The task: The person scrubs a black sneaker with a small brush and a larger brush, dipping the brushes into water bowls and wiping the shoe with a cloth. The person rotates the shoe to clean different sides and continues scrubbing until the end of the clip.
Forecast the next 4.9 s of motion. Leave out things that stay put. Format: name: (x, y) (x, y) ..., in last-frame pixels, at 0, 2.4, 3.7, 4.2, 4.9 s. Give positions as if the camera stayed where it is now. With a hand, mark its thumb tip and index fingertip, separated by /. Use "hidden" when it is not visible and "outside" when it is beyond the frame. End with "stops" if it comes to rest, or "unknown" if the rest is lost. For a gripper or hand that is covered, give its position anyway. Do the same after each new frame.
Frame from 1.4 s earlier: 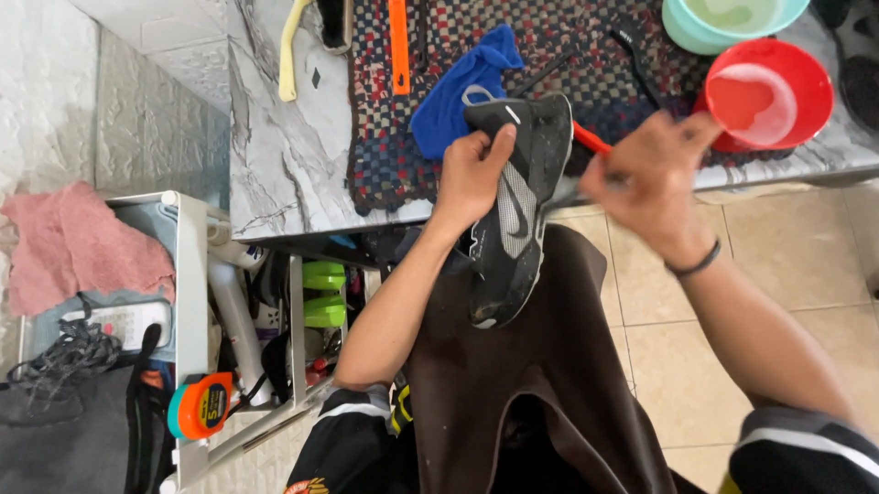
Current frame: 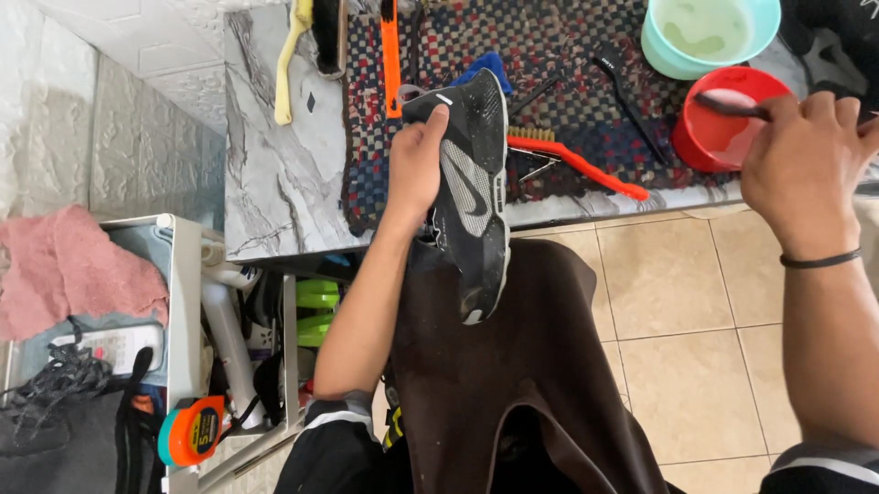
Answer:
black sneaker with grey swoosh: (470, 192) (482, 179) (470, 176) stops
small black toothbrush-style brush: (762, 114) (521, 275) (510, 254) (528, 229) (670, 147)
left hand: (444, 110)/(422, 156) (472, 115)/(471, 119) (443, 115)/(440, 152) (443, 116)/(431, 157) (440, 118)/(438, 145)
right hand: (769, 126)/(772, 112) (526, 245)/(548, 258) (527, 214)/(554, 238) (531, 212)/(549, 225) (693, 120)/(704, 143)

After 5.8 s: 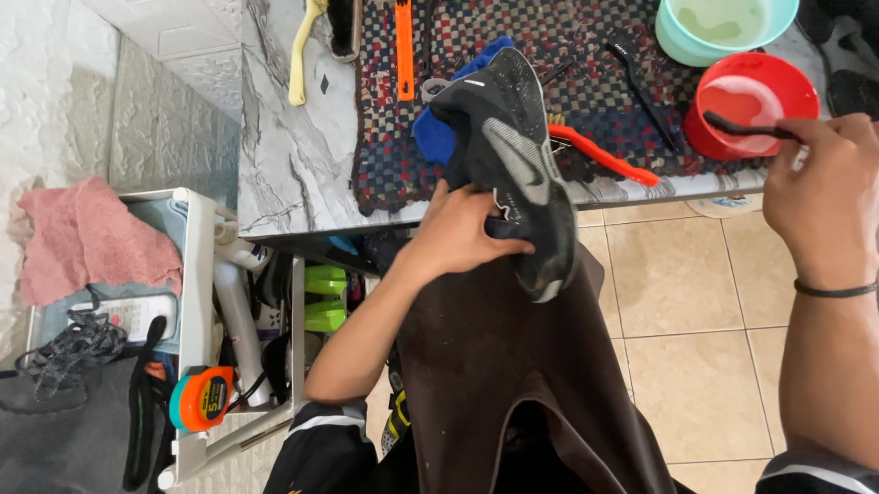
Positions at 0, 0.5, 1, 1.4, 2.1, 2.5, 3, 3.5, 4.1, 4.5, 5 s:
black sneaker with grey swoosh: (508, 167) (486, 126) (467, 129) (463, 133) (461, 130) (464, 127) (465, 126) (466, 125) (467, 130) (466, 131) (483, 112)
small black toothbrush-style brush: (769, 130) (712, 165) (613, 195) (581, 196) (558, 215) (587, 173) (587, 179) (652, 147) (725, 111) (759, 112) (775, 94)
left hand: (533, 246)/(521, 212) (517, 155)/(494, 152) (505, 177)/(479, 198) (522, 195)/(469, 206) (529, 193)/(475, 211) (533, 194)/(481, 206) (534, 193)/(472, 210) (535, 192)/(476, 206) (536, 197)/(477, 206) (534, 200)/(471, 211) (552, 148)/(476, 162)
right hand: (795, 145)/(778, 120) (707, 168)/(709, 161) (613, 156)/(643, 191) (576, 152)/(609, 184) (572, 164)/(592, 185) (596, 150)/(617, 170) (605, 144)/(627, 167) (600, 152)/(619, 177) (760, 82)/(766, 104) (783, 128)/(778, 107) (807, 119)/(800, 100)

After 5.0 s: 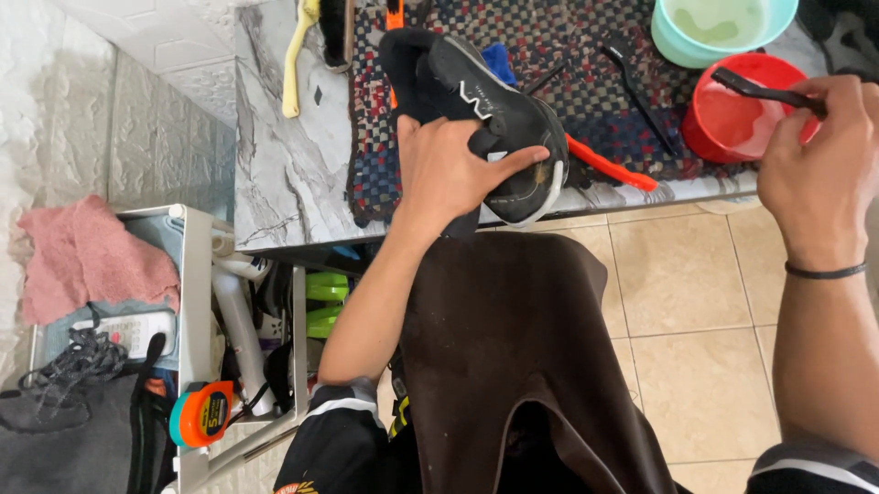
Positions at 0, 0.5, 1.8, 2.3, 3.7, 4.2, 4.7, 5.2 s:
black sneaker with grey swoosh: (474, 121) (497, 125) (494, 125) (494, 123) (483, 131) (468, 131) (332, 142) (274, 174)
small black toothbrush-style brush: (776, 93) (648, 225) (600, 213) (606, 204) (601, 221) (672, 177) (602, 94) (599, 121)
blue cloth: (497, 63) (497, 63) (497, 63) (497, 63) (497, 63) (497, 63) (497, 63) (454, 104)
left hand: (545, 156)/(468, 171) (574, 178)/(499, 185) (570, 185)/(504, 179) (567, 186)/(500, 183) (563, 189)/(515, 177) (548, 194)/(508, 182) (437, 170)/(408, 161) (375, 157)/(343, 175)
right hand: (809, 119)/(802, 98) (653, 199)/(667, 228) (593, 190)/(612, 217) (606, 189)/(621, 212) (627, 190)/(636, 216) (687, 197)/(673, 177) (609, 115)/(610, 86) (468, 113)/(472, 106)

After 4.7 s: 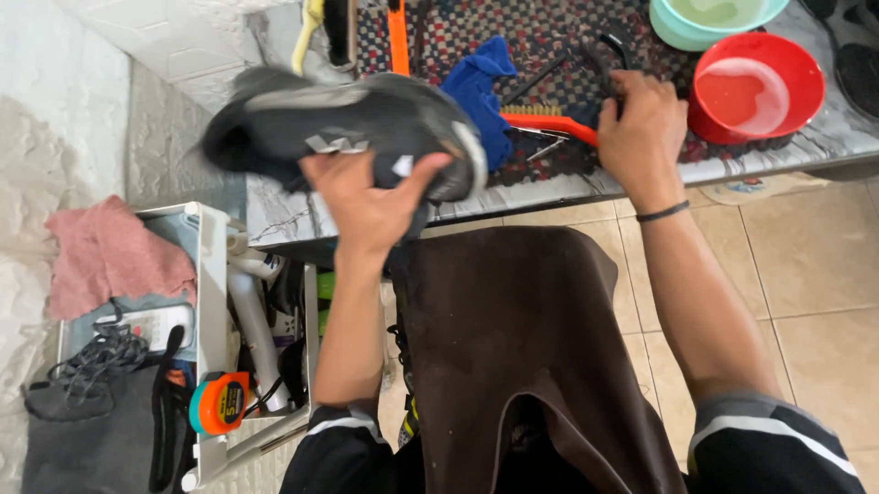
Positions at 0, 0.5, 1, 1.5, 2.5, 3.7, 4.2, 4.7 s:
black sneaker with grey swoosh: (343, 134) (288, 167) (311, 157) (353, 161) (351, 155) (434, 123) stops
blue cloth: (478, 96) (451, 99) (449, 174) (481, 173) (469, 154) (491, 63) stops
left hand: (444, 159)/(417, 152) (384, 149)/(354, 167) (414, 126)/(380, 175) (440, 142)/(409, 145) (455, 154)/(418, 185) (506, 120)/(476, 110) (503, 124)/(475, 121) (501, 125)/(474, 123)
right hand: (613, 104)/(614, 75) (474, 106)/(477, 99) (454, 153)/(472, 136) (486, 130)/(503, 122) (484, 169)/(466, 144) (566, 110)/(572, 95) (566, 116)/(572, 105) (568, 116)/(571, 112)

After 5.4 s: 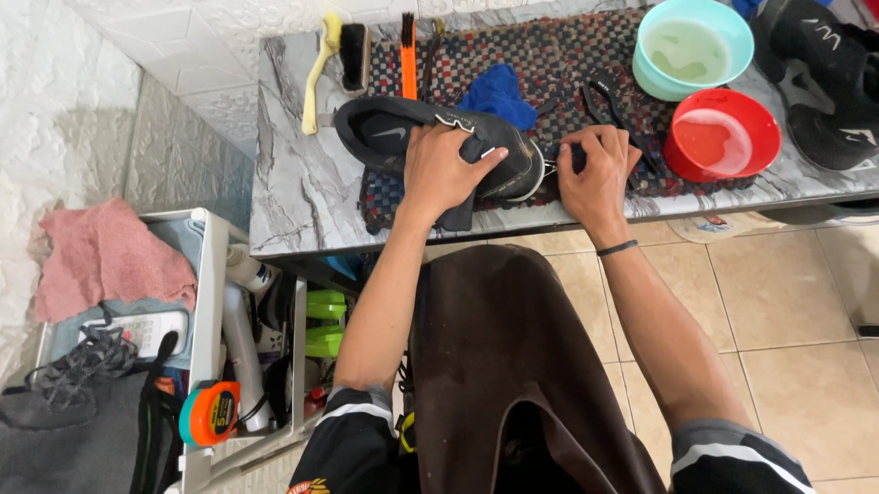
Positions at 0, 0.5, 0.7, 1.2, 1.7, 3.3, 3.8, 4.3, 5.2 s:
black sneaker with grey swoosh: (439, 148) (437, 149) (439, 149) (436, 155) (418, 102) (854, 99) (814, 114) stops
black sneaker with grey swoosh: (819, 82) (819, 82) (819, 82) (819, 82) (819, 82) hidden outside (548, 124) (572, 113)
left hand: (506, 153)/(480, 150) (508, 155)/(484, 147) (506, 155)/(484, 150) (503, 166)/(478, 154) (449, 121)/(400, 82) outside/(857, 55) outside (538, 190)/(531, 118) (547, 259)/(513, 207)
right hand: (566, 149)/(566, 149) (568, 147)/(570, 148) (569, 148)/(569, 148) (570, 150)/(571, 147) (600, 168)/(597, 161) unknown

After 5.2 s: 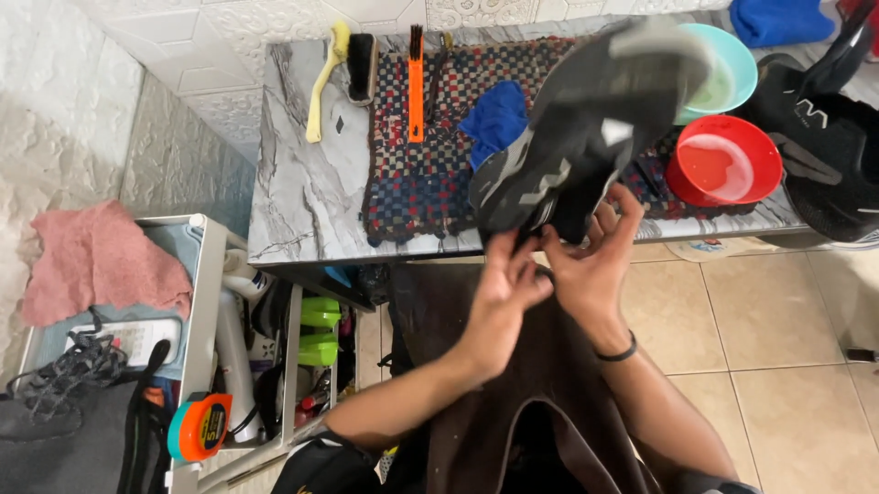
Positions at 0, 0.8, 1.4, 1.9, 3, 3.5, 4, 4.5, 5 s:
black sneaker with grey swoosh: (584, 137) (353, 153) (386, 205) (384, 202) (384, 203) (375, 200) (393, 209) stops
wooden block brush with black bristles: (361, 69) (361, 69) (361, 69) (361, 69) (360, 62) (370, 33) (549, 32) (729, 49) (701, 54)
left hand: (553, 281)/(519, 225) (313, 225)/(347, 183) (413, 232)/(412, 198) (439, 180)/(449, 204) (438, 198)/(456, 207) (435, 206)/(452, 204) (437, 210)/(453, 200) (433, 214)/(442, 197) (427, 221)/(433, 196)
right hand: (545, 231)/(610, 189) (446, 207)/(429, 148) (450, 126)/(446, 96) (535, 113)/(526, 101) (351, 76)/(380, 57) (342, 56)/(390, 36) (528, 7)/(526, 13) (737, 32)/(715, 41) (702, 74)/(716, 36)

